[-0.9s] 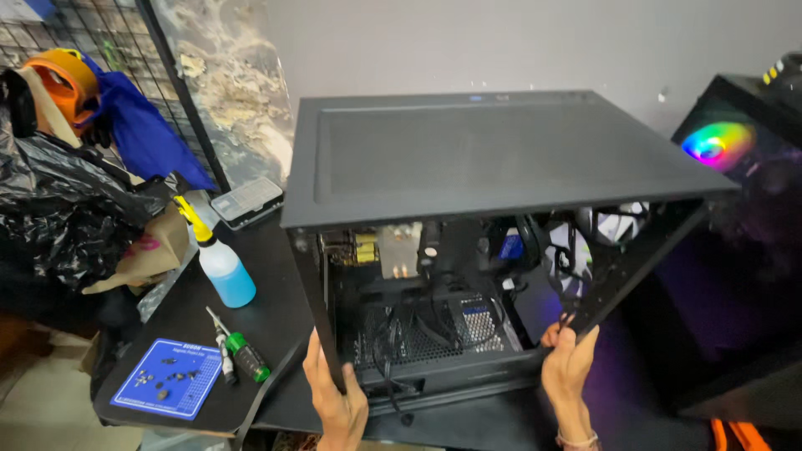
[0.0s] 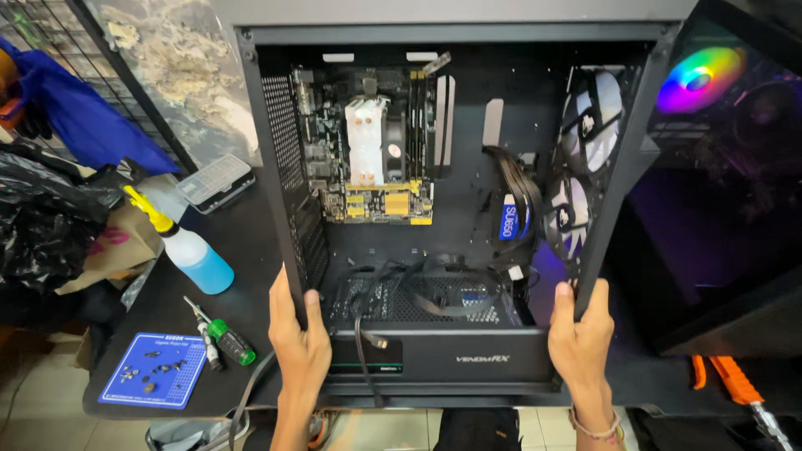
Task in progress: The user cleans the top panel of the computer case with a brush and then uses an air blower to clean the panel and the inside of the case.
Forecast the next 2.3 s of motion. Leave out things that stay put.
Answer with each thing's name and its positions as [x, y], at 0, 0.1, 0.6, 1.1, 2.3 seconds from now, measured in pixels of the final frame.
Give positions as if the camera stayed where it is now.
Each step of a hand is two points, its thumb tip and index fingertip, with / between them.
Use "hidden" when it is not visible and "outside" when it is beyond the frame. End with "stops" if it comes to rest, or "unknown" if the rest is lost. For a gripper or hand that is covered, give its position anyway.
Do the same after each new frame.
black computer case: [449, 207] [448, 204] [456, 202] [447, 205] [428, 202]
black connector cable: [363, 341] [363, 341] [382, 301] [396, 271] [372, 282]
left hand: [306, 295]/[289, 262] [310, 291]/[288, 257] [430, 317]/[432, 287] [437, 299]/[429, 275] [380, 289]/[369, 276]
right hand: [566, 288]/[569, 298] [567, 282]/[570, 293] [570, 275]/[572, 287] [550, 277]/[543, 286] [421, 326]/[419, 321]

